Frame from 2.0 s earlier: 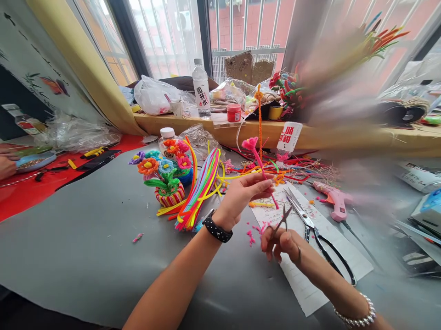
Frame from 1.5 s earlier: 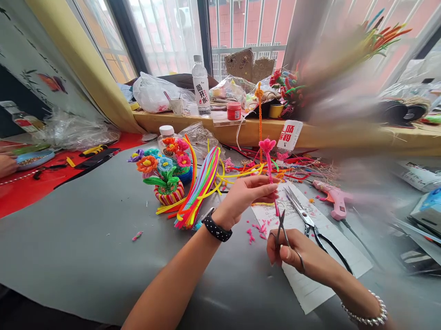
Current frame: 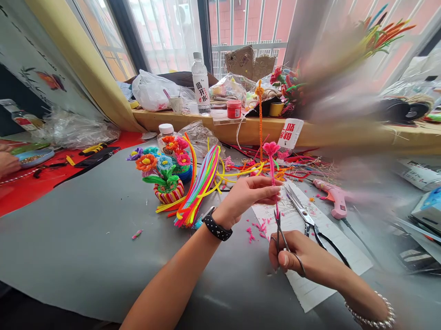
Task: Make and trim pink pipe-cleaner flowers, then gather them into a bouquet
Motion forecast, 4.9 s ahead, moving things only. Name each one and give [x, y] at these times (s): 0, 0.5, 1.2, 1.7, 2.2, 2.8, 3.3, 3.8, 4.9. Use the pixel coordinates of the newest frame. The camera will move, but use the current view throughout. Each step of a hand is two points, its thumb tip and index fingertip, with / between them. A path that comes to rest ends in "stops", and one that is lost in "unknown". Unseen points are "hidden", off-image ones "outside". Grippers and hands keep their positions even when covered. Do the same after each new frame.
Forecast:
pink pipe-cleaner flower: [272, 173] [271, 171] [267, 167] [263, 165] [275, 175] [268, 170] [267, 167] [273, 171] [260, 162]
left hand: [284, 191]/[285, 187] [282, 188]/[283, 185] [278, 183]/[279, 180] [275, 182]/[277, 179] [286, 197]/[285, 194] [281, 188]/[281, 190] [278, 183]/[282, 180] [281, 187]/[285, 187] [274, 177]/[275, 178]
right hand: [277, 254]/[276, 268] [275, 249]/[283, 271] [272, 240]/[298, 271] [277, 241]/[285, 274] [278, 250]/[277, 266] [274, 239]/[296, 274] [281, 243]/[279, 267] [283, 253]/[278, 270] [273, 236]/[290, 270]

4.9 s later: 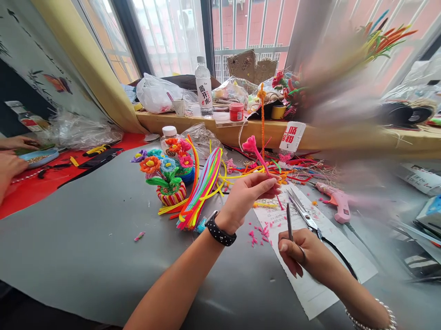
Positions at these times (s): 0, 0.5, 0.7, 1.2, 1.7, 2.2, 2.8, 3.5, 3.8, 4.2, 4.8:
pink pipe-cleaner flower: [264, 165] [274, 174] [274, 174] [273, 174] [269, 172] [266, 168] [270, 169] [271, 170] [270, 168] [265, 167] [276, 174]
left hand: [278, 180]/[279, 180] [287, 188]/[284, 191] [287, 188]/[284, 191] [287, 189]/[283, 192] [284, 186]/[281, 188] [278, 180]/[278, 184] [280, 181]/[284, 183] [282, 183]/[285, 186] [282, 182]/[285, 185] [279, 179]/[279, 186] [287, 190]/[283, 194]
right hand: [277, 239]/[294, 275] [277, 256]/[274, 266] [277, 258]/[274, 267] [275, 257]/[276, 268] [274, 245]/[291, 277] [271, 241]/[294, 278] [279, 256]/[280, 271] [277, 246]/[292, 277] [276, 249]/[293, 282] [284, 266]/[268, 262] [280, 259]/[276, 269]

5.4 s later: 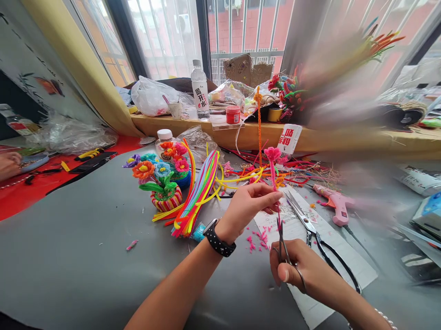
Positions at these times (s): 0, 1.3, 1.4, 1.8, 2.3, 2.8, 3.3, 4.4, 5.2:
pink pipe-cleaner flower: [274, 179] [268, 173] [269, 174] [273, 176] [277, 178] [268, 173] [269, 175] [287, 200] [291, 192]
small metal scissors: [282, 241] [283, 242] [281, 243] [282, 243] [282, 242] [283, 239] [283, 239] [304, 233] [293, 229]
left hand: [285, 196]/[282, 200] [278, 187]/[282, 192] [279, 189]/[283, 194] [284, 192]/[286, 197] [286, 196]/[287, 201] [280, 188]/[281, 193] [279, 189]/[280, 192] [299, 224]/[299, 229] [301, 220]/[300, 226]
right hand: [278, 269]/[280, 283] [279, 269]/[279, 287] [279, 271]/[276, 282] [279, 272]/[279, 285] [277, 269]/[281, 290] [273, 257]/[291, 291] [275, 253]/[290, 290] [301, 251]/[294, 281] [290, 248]/[283, 260]

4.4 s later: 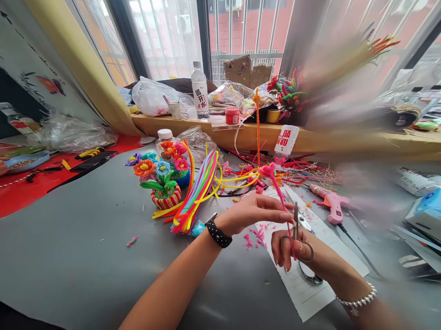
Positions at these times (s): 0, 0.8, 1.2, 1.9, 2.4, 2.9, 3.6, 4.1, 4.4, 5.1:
pink pipe-cleaner flower: [281, 198] [285, 190] [268, 182] [291, 216] [319, 202] [281, 226] [269, 221] [268, 225] [269, 226] [269, 217]
small metal scissors: [297, 229] [287, 225] [285, 213] [319, 210] [342, 210] [305, 214] [270, 239] [271, 241] [271, 239] [275, 242]
left hand: [291, 220]/[292, 225] [293, 216]/[293, 222] [275, 187]/[279, 191] [299, 223]/[294, 233] [283, 238]/[273, 242] [285, 202]/[283, 189] [273, 188]/[274, 184] [275, 189]/[275, 185] [276, 190]/[276, 186] [268, 183]/[269, 178]
right hand: [294, 245]/[287, 274] [283, 243]/[276, 255] [281, 220]/[276, 233] [299, 207]/[298, 212] [329, 195]/[330, 198] [281, 218]/[284, 225] [276, 261]/[257, 273] [283, 266]/[267, 293] [281, 264]/[267, 291] [272, 256]/[288, 293]

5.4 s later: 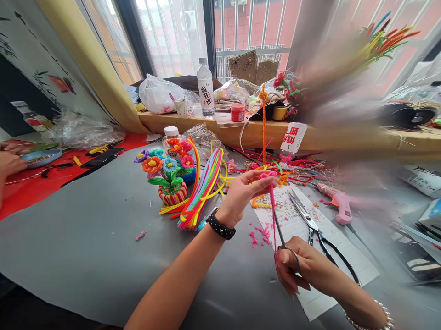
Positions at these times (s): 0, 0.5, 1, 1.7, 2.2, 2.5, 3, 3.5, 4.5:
pink pipe-cleaner flower: [274, 213] [278, 225] [280, 223] [275, 215] [282, 228] [281, 225] [279, 219] [284, 232] [281, 228]
small metal scissors: [282, 240] [281, 236] [285, 238] [283, 238] [285, 232] stops
left hand: [273, 178]/[274, 175] [286, 190]/[284, 186] [285, 189]/[283, 184] [279, 183]/[271, 167] [290, 194]/[280, 176] [289, 194]/[278, 174] [282, 185]/[272, 171] [296, 201]/[285, 185] [291, 197]/[282, 183]
right hand: [276, 251]/[297, 296] [292, 259]/[279, 285] [286, 251]/[286, 287] [281, 254]/[297, 291] [292, 252]/[285, 279] [285, 249]/[291, 284] [282, 248]/[291, 285] [289, 250]/[282, 274] [283, 254]/[282, 287]

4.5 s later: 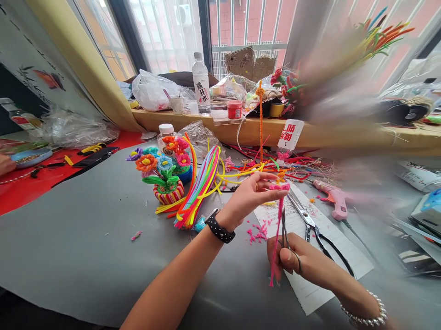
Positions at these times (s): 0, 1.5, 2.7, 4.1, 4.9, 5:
pink pipe-cleaner flower: [278, 225] [278, 221] [276, 211] [267, 211] stops
small metal scissors: [285, 232] [302, 224] [299, 224] [271, 245] [269, 241] [269, 241]
left hand: [288, 194]/[279, 180] [284, 186]/[277, 177] [276, 182]/[276, 178] [275, 180]/[270, 177] [277, 181]/[264, 175] [277, 182]/[263, 175]
right hand: [280, 252]/[279, 284] [279, 234]/[275, 257] [275, 232]/[271, 255] [274, 271]/[254, 283] [268, 264]/[253, 290] [269, 264]/[256, 293]

